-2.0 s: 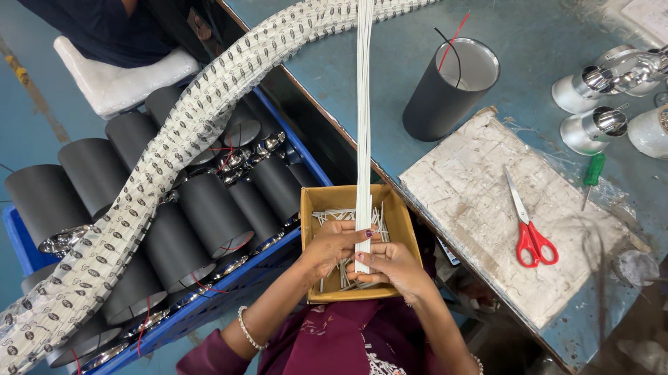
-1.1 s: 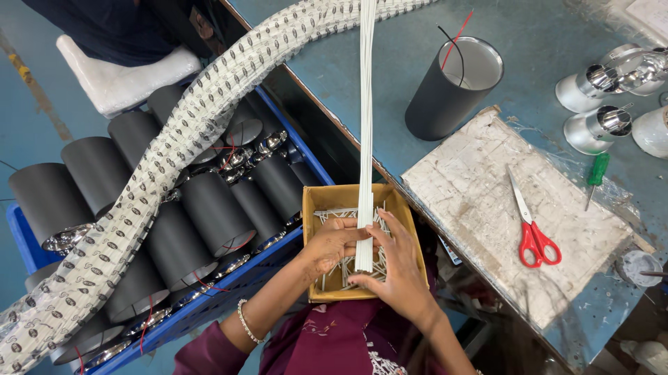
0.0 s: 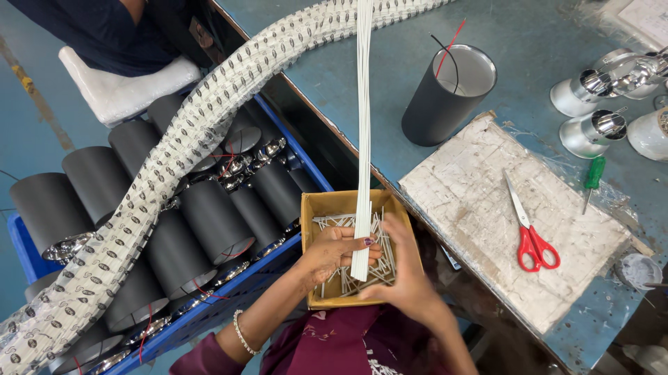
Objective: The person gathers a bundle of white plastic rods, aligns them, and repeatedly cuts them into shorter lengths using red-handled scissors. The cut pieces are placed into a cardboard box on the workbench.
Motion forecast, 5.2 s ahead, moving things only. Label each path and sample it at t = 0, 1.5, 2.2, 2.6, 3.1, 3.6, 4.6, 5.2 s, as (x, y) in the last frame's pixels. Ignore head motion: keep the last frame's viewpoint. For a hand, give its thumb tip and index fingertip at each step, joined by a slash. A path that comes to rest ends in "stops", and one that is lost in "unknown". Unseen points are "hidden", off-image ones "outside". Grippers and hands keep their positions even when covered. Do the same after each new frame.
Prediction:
red-handled scissors: (527, 227) (428, 263) (362, 246) (359, 244) (362, 247) (364, 248) (383, 257) (382, 262)
bundle of long white plastic rods: (364, 140) (342, 147) (339, 144) (338, 146) (333, 146) stops
left hand: (366, 239)/(374, 238) (329, 275)/(337, 276) (322, 279)/(332, 282) (321, 281)/(331, 283) (321, 282)/(330, 283) (319, 282)/(328, 284) (316, 288)/(324, 291) (319, 293)/(327, 295)
right hand: (366, 283)/(393, 221) (452, 289)/(430, 294) (392, 259)/(393, 271) (390, 256)/(394, 269) (392, 261)/(400, 271) (397, 266)/(405, 270) (413, 274)/(428, 276) (415, 283)/(411, 287)

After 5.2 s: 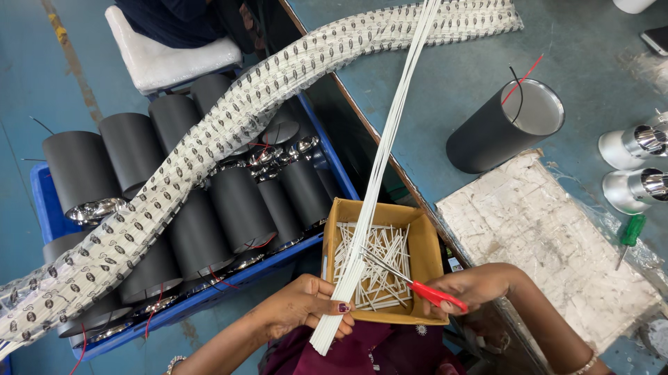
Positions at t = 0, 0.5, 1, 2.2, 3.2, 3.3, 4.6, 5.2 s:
red-handled scissors: (411, 284) (436, 288) (425, 283) (386, 274) (390, 281) (386, 279) (391, 282) (407, 290)
left hand: (344, 305)/(349, 307) (341, 306)/(348, 309) (340, 304)/(347, 307) (349, 311)/(355, 313) (350, 315)/(356, 318) stops
right hand: (439, 311)/(430, 313) (467, 321)/(449, 317) (458, 313)/(441, 312) (422, 304)/(405, 305) (425, 304)/(412, 312) (424, 302)/(409, 309) (422, 310)/(420, 311) (433, 322)/(441, 318)

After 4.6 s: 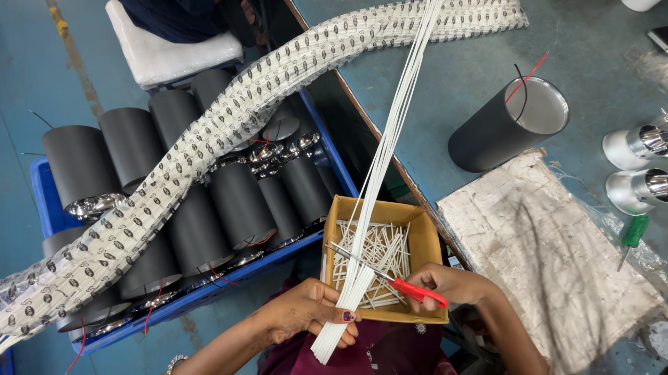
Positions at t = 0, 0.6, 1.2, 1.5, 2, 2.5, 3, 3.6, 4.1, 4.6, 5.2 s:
red-handled scissors: (392, 281) (408, 289) (413, 295) (416, 297) (425, 297) (522, 272) (559, 272) stops
bundle of long white plastic rods: (381, 167) (384, 166) (385, 157) (389, 145) (398, 125) (398, 125) (398, 125) (398, 125) (401, 121) (426, 140) (430, 140)
bunch of short white rod pieces: hidden hidden hidden (349, 321) (348, 318) (382, 262) (392, 271) (392, 271) hidden hidden hidden
single short white rod: hidden hidden hidden hidden hidden (405, 250) (405, 250) (419, 270) (421, 269) (422, 254) (419, 248)
left hand: (349, 315)/(356, 316) (352, 318)/(357, 320) (355, 323)/(359, 325) (354, 325)/(359, 326) (354, 319)/(359, 322) (387, 265)/(373, 266) (389, 249)/(377, 262) (397, 222)/(374, 190) (389, 182)/(390, 186) (423, 195)/(430, 199) (430, 213)/(433, 200)
right hand: (424, 310)/(421, 310) (434, 321)/(442, 318) (436, 317)/(447, 325) (440, 318)/(448, 327) (448, 331)/(441, 332) (524, 315)/(518, 307) (583, 306)/(587, 297) (420, 291)/(407, 294) (424, 286)/(408, 287) (429, 263)/(411, 264) (426, 261)/(409, 266)

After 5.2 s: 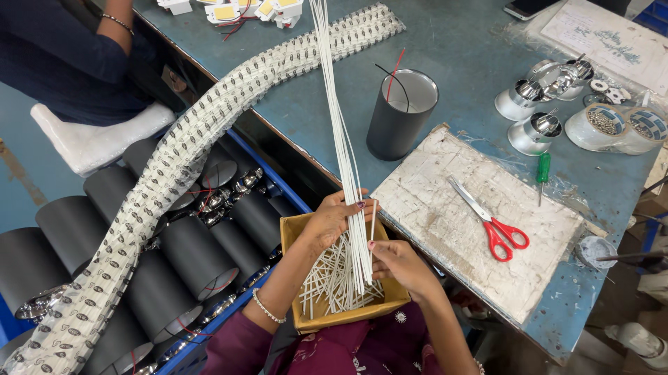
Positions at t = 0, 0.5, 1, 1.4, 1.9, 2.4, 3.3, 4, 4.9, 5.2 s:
bundle of long white plastic rods: (341, 141) (342, 140) (341, 145) (342, 148) (340, 151) (339, 151) (339, 152) (343, 155) (345, 147) (346, 147)
left hand: (362, 203)/(365, 191) (360, 201)/(362, 189) (359, 238)/(367, 236) (359, 237)/(369, 232) (364, 239)/(370, 232) (362, 237)/(368, 231) (363, 245)/(370, 243) (364, 245)/(371, 244) (366, 250)/(374, 249) (365, 251)/(372, 250)
right hand: (371, 245)/(361, 256) (358, 247)/(351, 258) (356, 255)/(352, 269) (360, 252)/(353, 269) (366, 255)/(358, 279) (359, 260)/(355, 277) (357, 263)/(351, 279) (349, 304)/(368, 241) (349, 294)/(368, 228) (347, 295)/(366, 225)

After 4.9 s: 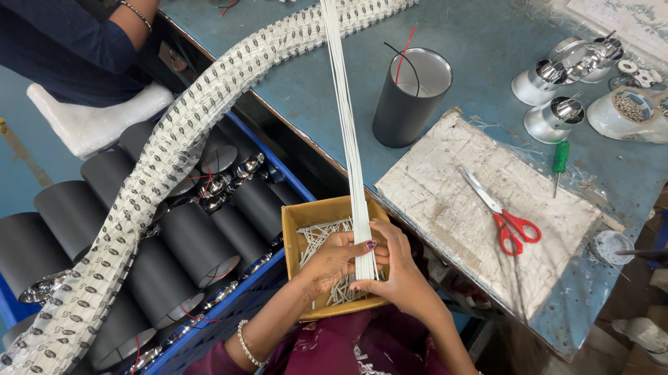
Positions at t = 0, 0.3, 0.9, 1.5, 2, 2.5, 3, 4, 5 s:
bundle of long white plastic rods: (350, 135) (350, 136) (346, 138) (345, 138) (342, 135) (343, 130) (342, 129) (337, 127) (326, 142)
left hand: (371, 244)/(379, 242) (370, 245)/(377, 244) (366, 242)/(372, 242) (365, 243)/(372, 242) (363, 239)/(369, 239) (364, 236)/(369, 239) (364, 237)/(368, 240) (355, 219)/(362, 223) (338, 231)/(344, 236)
right hand: (352, 291)/(373, 222) (350, 291)/(371, 219) (368, 287)/(381, 265) (369, 284)/(380, 270) (372, 260)/(356, 274) (356, 257)/(341, 270) (354, 259)/(352, 275) (352, 269)/(349, 287) (513, 255)/(530, 245)

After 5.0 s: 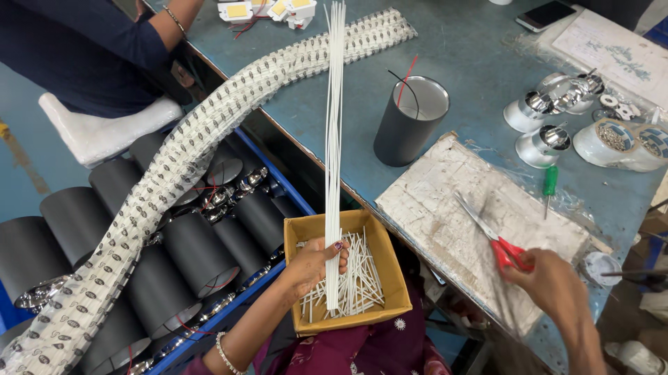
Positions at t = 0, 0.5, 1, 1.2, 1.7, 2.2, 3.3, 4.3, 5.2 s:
red-handled scissors: (496, 240) (423, 278) (383, 276) (373, 269) (372, 270) (380, 274) (371, 275) (379, 276) (370, 275)
bundle of long white plastic rods: (333, 158) (337, 169) (340, 177) stops
left hand: (341, 244)/(347, 249) (338, 263)/(343, 268) (338, 273)/(341, 280) (337, 274)/(340, 282) (337, 277)/(339, 283) (336, 275)/(337, 283) (339, 283)/(341, 288) (340, 280)/(341, 286) (344, 285)/(343, 290)
right hand: (509, 274)/(524, 266) (447, 297)/(423, 312) (410, 295)/(404, 305) (399, 288)/(392, 297) (398, 288)/(397, 294) (406, 290)/(413, 298) (399, 295)/(396, 297) (405, 297)/(413, 301) (398, 297)/(400, 300)

